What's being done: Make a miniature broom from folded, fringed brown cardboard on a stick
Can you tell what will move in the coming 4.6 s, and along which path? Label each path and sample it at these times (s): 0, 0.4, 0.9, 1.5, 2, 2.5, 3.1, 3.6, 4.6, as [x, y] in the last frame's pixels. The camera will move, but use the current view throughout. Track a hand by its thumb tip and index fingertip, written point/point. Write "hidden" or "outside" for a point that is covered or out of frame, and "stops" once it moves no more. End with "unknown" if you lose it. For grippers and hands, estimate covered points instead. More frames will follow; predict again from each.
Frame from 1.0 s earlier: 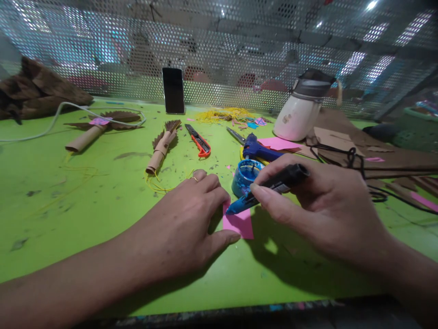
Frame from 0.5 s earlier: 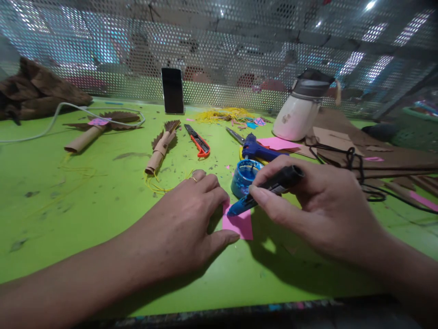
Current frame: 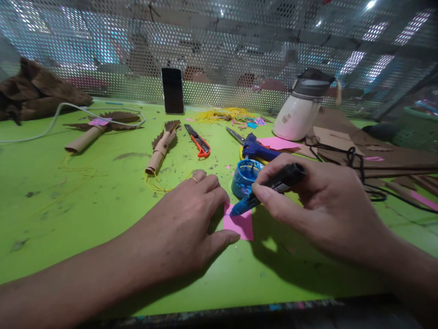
black marker with blue paint-covered tip: [268, 190] [270, 189] [273, 188] [278, 186] [279, 186] [284, 182] [276, 186] [281, 186] [277, 179]
right hand: [260, 191]/[261, 193] [263, 191]/[264, 195] [267, 189]/[267, 194] [269, 185]/[271, 190] [269, 184]/[271, 189] [273, 179]/[278, 189] [269, 186]/[270, 194] [270, 184]/[274, 191] [268, 178]/[277, 192]

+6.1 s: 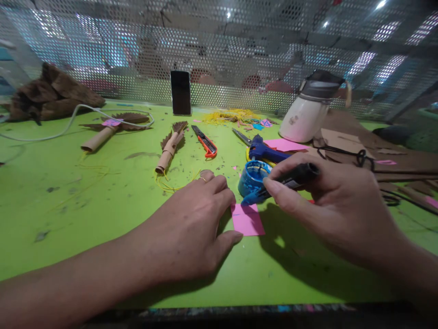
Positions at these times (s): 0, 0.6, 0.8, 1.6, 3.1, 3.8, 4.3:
black marker with blue paint-covered tip: [280, 185] [281, 187] [281, 189] [282, 195] [281, 189] [283, 179] [279, 180]
right hand: [272, 186]/[274, 191] [274, 189]/[277, 197] [274, 190]/[275, 199] [273, 197]/[272, 203] [273, 186]/[278, 201] [276, 172]/[281, 185] [271, 178]/[275, 185]

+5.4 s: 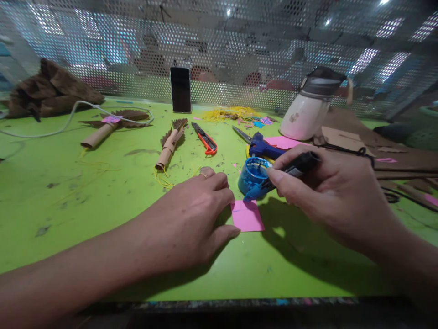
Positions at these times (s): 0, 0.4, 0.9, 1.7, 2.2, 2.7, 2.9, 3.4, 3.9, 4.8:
black marker with blue paint-covered tip: [281, 177] [282, 178] [283, 177] [288, 186] [299, 176] [282, 179] [283, 179] [283, 179] [283, 177] [292, 189]
right hand: [274, 176]/[275, 183] [273, 176]/[274, 184] [275, 176]/[278, 186] [275, 180]/[283, 193] [282, 170]/[290, 188] [273, 177]/[277, 186] [275, 177]/[279, 186] [276, 178]/[278, 186] [274, 176]/[278, 183] [283, 180]/[283, 192]

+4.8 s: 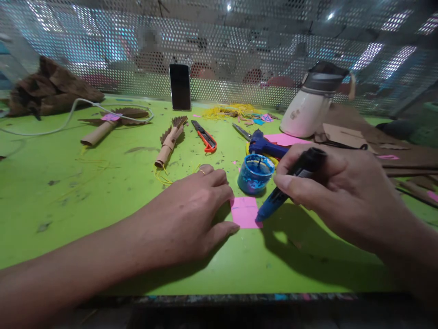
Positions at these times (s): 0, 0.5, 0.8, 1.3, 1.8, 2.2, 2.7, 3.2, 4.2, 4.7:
black marker with blue paint-covered tip: [289, 185] [324, 148] [347, 124] [308, 135] [273, 150] [276, 153] [331, 123] [285, 169] [273, 172] [275, 174]

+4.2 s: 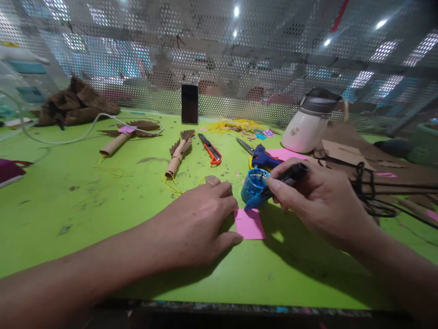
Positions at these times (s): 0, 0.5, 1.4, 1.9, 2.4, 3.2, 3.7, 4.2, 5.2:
black marker with blue paint-covered tip: [276, 186] [277, 188] [285, 197] [280, 189] [288, 200] [295, 196] [288, 202] [289, 192] [279, 202]
right hand: [270, 183]/[273, 191] [271, 184]/[278, 195] [277, 191]/[284, 203] [272, 184]/[280, 195] [277, 190]/[283, 201] [282, 188]/[291, 202] [279, 194]/[286, 205] [280, 185]/[288, 201] [271, 199]/[275, 206]

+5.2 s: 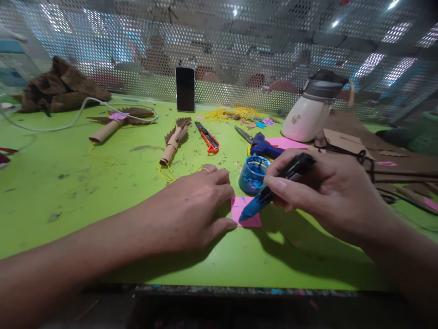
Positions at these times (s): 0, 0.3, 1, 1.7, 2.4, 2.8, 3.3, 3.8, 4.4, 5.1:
black marker with blue paint-covered tip: [276, 187] [274, 189] [274, 190] [276, 180] [276, 176] [277, 179] [278, 177] [277, 191] [277, 195] [279, 185]
right hand: [267, 184]/[272, 192] [265, 185]/[272, 195] [266, 186]/[273, 197] [268, 174]/[273, 184] [269, 176]/[271, 181] [270, 182]/[271, 187] [271, 179]/[273, 185] [272, 188]/[275, 197] [271, 193]/[272, 202] [272, 185]/[271, 193]

